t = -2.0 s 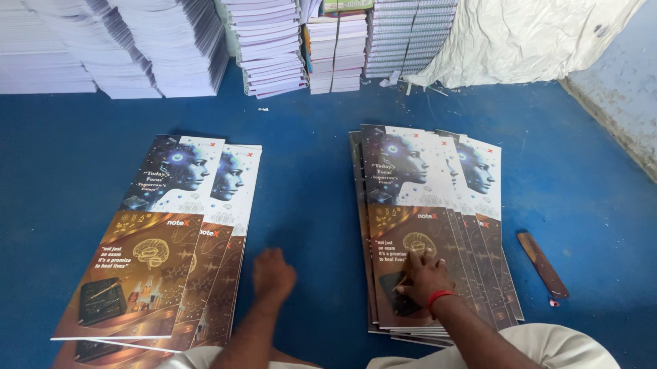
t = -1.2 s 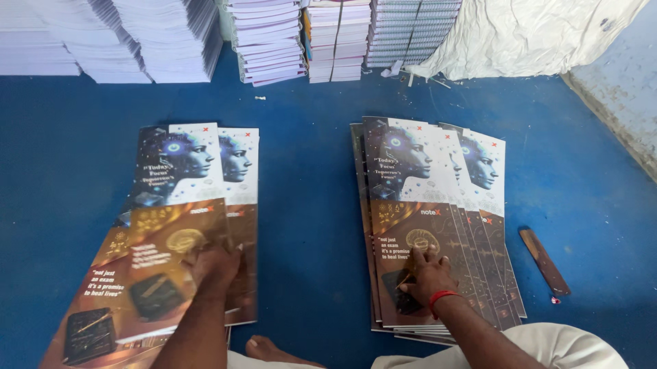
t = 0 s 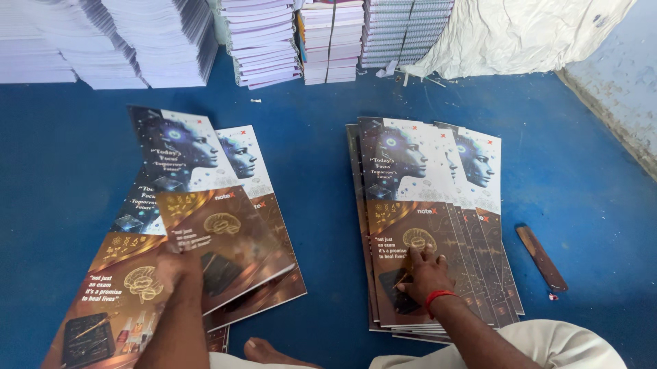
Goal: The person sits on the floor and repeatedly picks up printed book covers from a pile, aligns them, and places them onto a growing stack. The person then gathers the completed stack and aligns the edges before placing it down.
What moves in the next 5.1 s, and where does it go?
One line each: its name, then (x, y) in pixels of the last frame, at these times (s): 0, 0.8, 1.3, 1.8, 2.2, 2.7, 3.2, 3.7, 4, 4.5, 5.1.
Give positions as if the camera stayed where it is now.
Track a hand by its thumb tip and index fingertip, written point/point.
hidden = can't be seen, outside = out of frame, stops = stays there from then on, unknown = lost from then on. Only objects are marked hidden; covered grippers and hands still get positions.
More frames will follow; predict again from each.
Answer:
printed noteX book cover: (205, 210) (345, 201) (369, 222) (371, 224) (368, 224) (369, 223) (365, 221) (364, 218) (362, 217) (360, 220) (356, 219)
left hand: (190, 238)/(177, 249) (313, 236)/(311, 233) (341, 257)/(335, 254) (342, 334)/(331, 262) (335, 340)/(331, 257) (355, 265)/(328, 235) (353, 226)/(327, 203) (349, 203)/(325, 185) (349, 191)/(325, 176) (344, 176)/(323, 163) (339, 152)/(320, 141)
right hand: (400, 289)/(409, 246) (410, 284)/(408, 245) (401, 240)/(418, 221) (388, 306)/(387, 240) (405, 312)/(383, 241) (402, 313)/(380, 241) (401, 313)/(378, 241) (400, 311)/(377, 240) (398, 311)/(378, 239) (397, 282)/(377, 246) (387, 271)/(377, 248)

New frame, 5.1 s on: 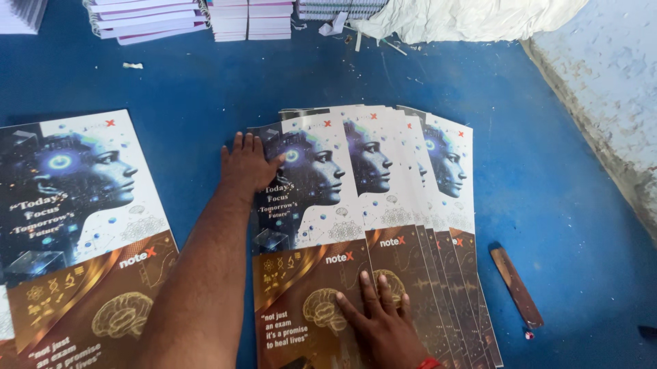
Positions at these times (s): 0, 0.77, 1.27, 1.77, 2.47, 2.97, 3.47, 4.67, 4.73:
printed noteX book cover: (311, 256) (311, 252) (321, 262) (328, 246) (401, 248) (408, 253) (414, 253) stops
printed noteX book cover: (94, 275) (94, 275) (94, 275) (94, 275) (121, 284) (217, 288) (312, 280) (308, 267) (308, 268)
left hand: (284, 155)/(255, 135) (289, 203)/(258, 180) (323, 320)/(282, 285) (288, 344)/(274, 318) (227, 368)/(218, 352) (290, 368)/(287, 348) outside outside/(266, 333) outside/(263, 333)
right hand: (354, 330)/(340, 296) (359, 327)/(335, 284) outside/(347, 296) (372, 316)/(394, 285) (426, 312)/(431, 290) (369, 326)/(371, 319) (357, 315)/(368, 320) outside/(340, 287) outside/(339, 288)

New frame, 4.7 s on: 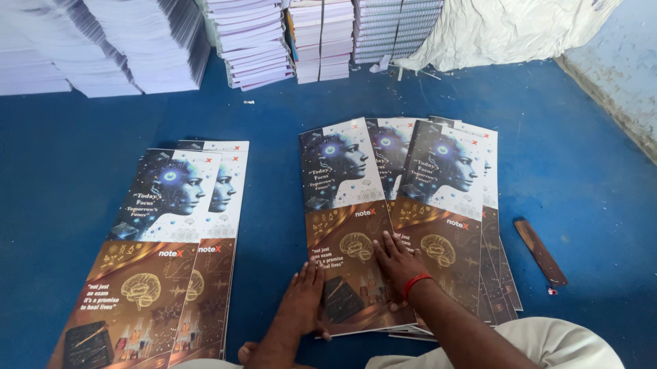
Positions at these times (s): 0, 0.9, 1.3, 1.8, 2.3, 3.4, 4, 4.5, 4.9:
left hand: (326, 340)/(320, 264) (315, 280)/(313, 266) (316, 294)/(311, 231) (308, 290)/(309, 221) (328, 234)/(303, 203) (329, 183)/(306, 168) (329, 162)/(305, 144) (327, 177)/(303, 134) (330, 175)/(304, 148)
right hand: (395, 308)/(375, 240) (396, 313)/(372, 242) (397, 308)/(373, 241) (394, 309)/(371, 239) (396, 318)/(373, 243) (379, 276)/(373, 243) (382, 276)/(377, 248) (377, 276)/(378, 255) (383, 276)/(374, 244)

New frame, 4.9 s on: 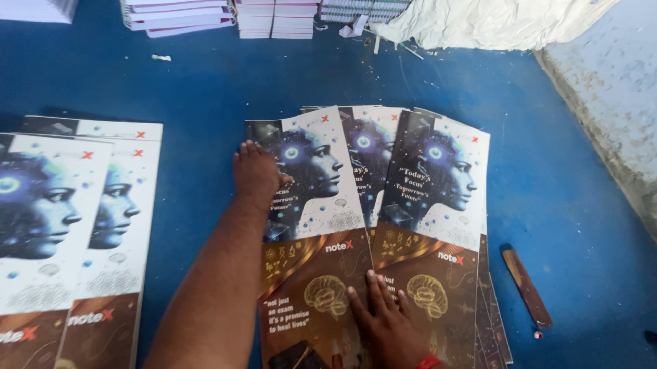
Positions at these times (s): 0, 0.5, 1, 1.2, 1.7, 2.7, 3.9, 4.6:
printed noteX book cover: (316, 254) (320, 258) (321, 261) (319, 261) (322, 266) (395, 251) (400, 248) (381, 247)
stack of printed book covers: (416, 254) (416, 254) (416, 254) (416, 254) (416, 254) (409, 257) (389, 256) (377, 253)
left hand: (291, 183)/(255, 143) (306, 222)/(270, 196) (319, 291)/(277, 247) (325, 310)/(282, 265) (318, 333)/(282, 317) (352, 309)/(330, 297) (386, 331)/(378, 321) (356, 313)/(335, 299)
right hand: (361, 328)/(350, 286) outside/(354, 288) outside/(350, 287) outside/(349, 286) outside/(352, 290) (423, 307)/(445, 266) (429, 286)/(442, 286) (420, 295)/(421, 306)

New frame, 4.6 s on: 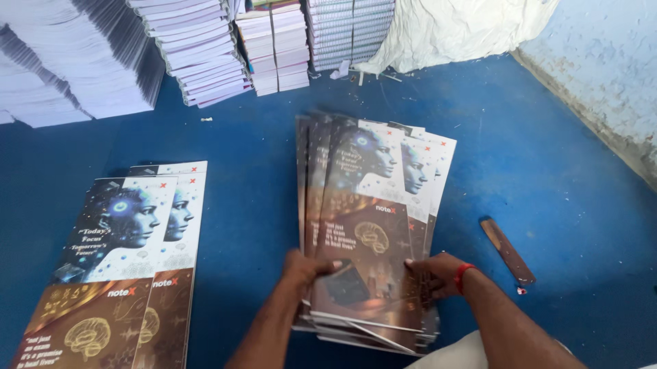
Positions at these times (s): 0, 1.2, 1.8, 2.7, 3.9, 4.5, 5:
stack of printed book covers: (370, 231) (363, 240) (352, 231) (349, 247) stops
left hand: (340, 265)/(329, 260) (277, 312)/(279, 285) (282, 299)/(272, 277) (251, 285)/(250, 248) (301, 283)/(270, 220) (208, 293)/(187, 235) (213, 294)/(193, 245)
right hand: (408, 260)/(414, 273) (347, 312)/(346, 279) (338, 250)/(304, 198) (370, 256)/(354, 226) (395, 273)/(387, 197) (460, 260)/(456, 184) (484, 251)/(490, 193)

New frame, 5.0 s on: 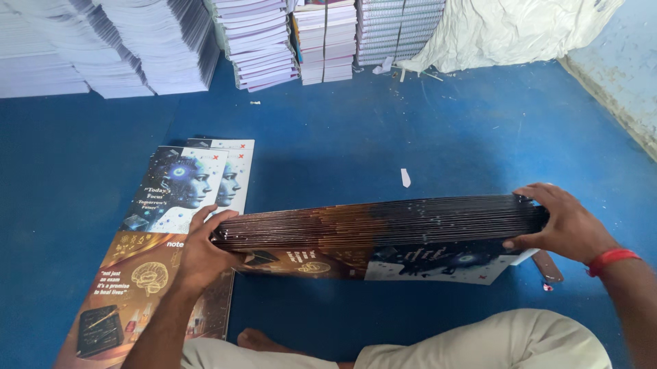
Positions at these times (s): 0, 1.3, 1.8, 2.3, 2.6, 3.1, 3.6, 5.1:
left hand: (250, 261)/(236, 215) (255, 252)/(235, 210) (256, 265)/(246, 219) (251, 269)/(247, 226) (249, 271)/(247, 226) (254, 277)/(249, 219) (252, 266)/(249, 227) (275, 258)/(273, 221)
right hand: (509, 250)/(521, 195) (510, 244)/(534, 183) (567, 208)/(557, 199) (555, 214)/(555, 209) (548, 211)/(542, 204) (535, 204)/(538, 185) (434, 281)/(433, 196) (337, 257)/(363, 241)

